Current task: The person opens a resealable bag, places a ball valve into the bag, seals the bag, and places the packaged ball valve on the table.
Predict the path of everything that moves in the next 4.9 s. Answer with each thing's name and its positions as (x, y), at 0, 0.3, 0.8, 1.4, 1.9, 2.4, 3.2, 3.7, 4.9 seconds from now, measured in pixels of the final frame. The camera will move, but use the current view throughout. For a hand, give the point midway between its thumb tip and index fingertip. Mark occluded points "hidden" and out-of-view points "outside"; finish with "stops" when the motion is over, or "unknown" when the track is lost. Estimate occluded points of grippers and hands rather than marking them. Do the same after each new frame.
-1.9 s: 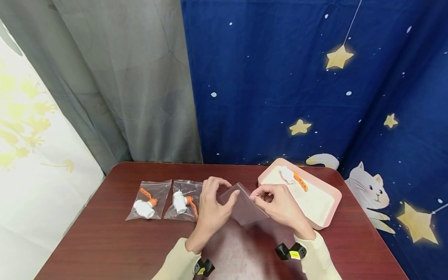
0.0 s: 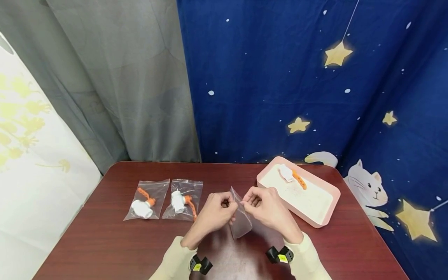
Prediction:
clear resealable plastic bag: (239, 217) (235, 218) (234, 216) (237, 212) (236, 213) (235, 215) (227, 211) stops
left hand: (229, 209) (221, 211) (209, 215) (225, 202) (224, 204) (229, 198) (220, 192) stops
right hand: (240, 205) (247, 205) (250, 207) (242, 202) (245, 201) (243, 201) (261, 178) (276, 169) (281, 175)

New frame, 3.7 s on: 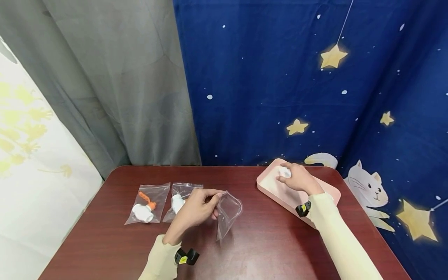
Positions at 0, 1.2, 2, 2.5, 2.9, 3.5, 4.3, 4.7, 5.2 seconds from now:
white ball valve with orange handle: (286, 173) (283, 171) (282, 171) (282, 171) (281, 170) (281, 169) (273, 167) (267, 170) (261, 176)
right hand: (276, 171) (281, 177) (281, 176) (281, 176) (278, 170) (276, 164) (273, 165) (269, 169) (265, 178)

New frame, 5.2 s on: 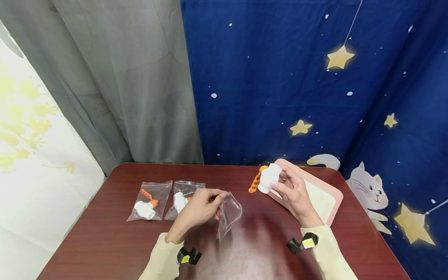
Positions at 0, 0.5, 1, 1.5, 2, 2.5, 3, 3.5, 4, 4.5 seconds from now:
clear resealable plastic bag: (228, 214) (228, 214) (228, 215) (227, 220) (225, 221) (227, 220) (230, 214) (227, 212) (229, 207) (236, 209)
white ball valve with orange handle: (268, 177) (255, 190) (242, 200) (238, 204) (236, 212) (234, 214) (236, 210) (229, 214) (232, 207) (236, 213)
left hand: (224, 198) (224, 198) (224, 200) (226, 200) (227, 200) (229, 201) (226, 196) (223, 193) (224, 189) (223, 186)
right hand: (268, 178) (255, 190) (240, 201) (235, 206) (231, 216) (229, 218) (231, 214) (234, 210) (232, 217) (234, 213)

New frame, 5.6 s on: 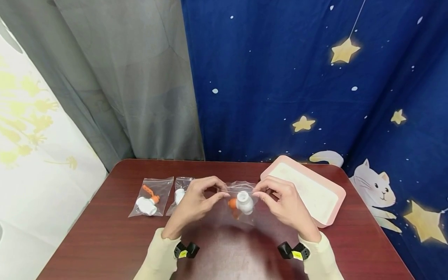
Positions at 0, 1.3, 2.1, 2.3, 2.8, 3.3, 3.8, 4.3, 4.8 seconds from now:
clear resealable plastic bag: (241, 203) (238, 205) (236, 203) (234, 206) (232, 215) (233, 214) stops
white ball valve with orange handle: (242, 202) (242, 204) (240, 201) (237, 206) (237, 214) (237, 213) (237, 213) (237, 211) (239, 214)
left hand: (225, 195) (220, 190) (223, 189) (226, 190) (234, 197) (233, 197) (233, 199) (230, 194) (236, 199)
right hand: (250, 195) (251, 194) (252, 196) (251, 200) (235, 200) stops

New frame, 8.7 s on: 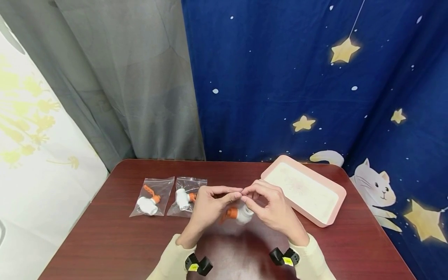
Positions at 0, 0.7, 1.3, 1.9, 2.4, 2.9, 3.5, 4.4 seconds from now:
clear resealable plastic bag: (237, 213) (236, 214) (230, 209) (226, 204) (227, 202) (231, 200) (234, 196) (228, 202)
white ball valve with orange handle: (242, 213) (240, 215) (234, 209) (229, 204) (230, 202) (233, 198) (241, 193) (234, 198)
left hand: (237, 194) (237, 197) (226, 188) (216, 182) (215, 179) (218, 177) (224, 185) (217, 199)
right hand: (237, 199) (239, 203) (240, 203) (246, 203) (248, 198) (242, 192) (246, 178) (236, 185)

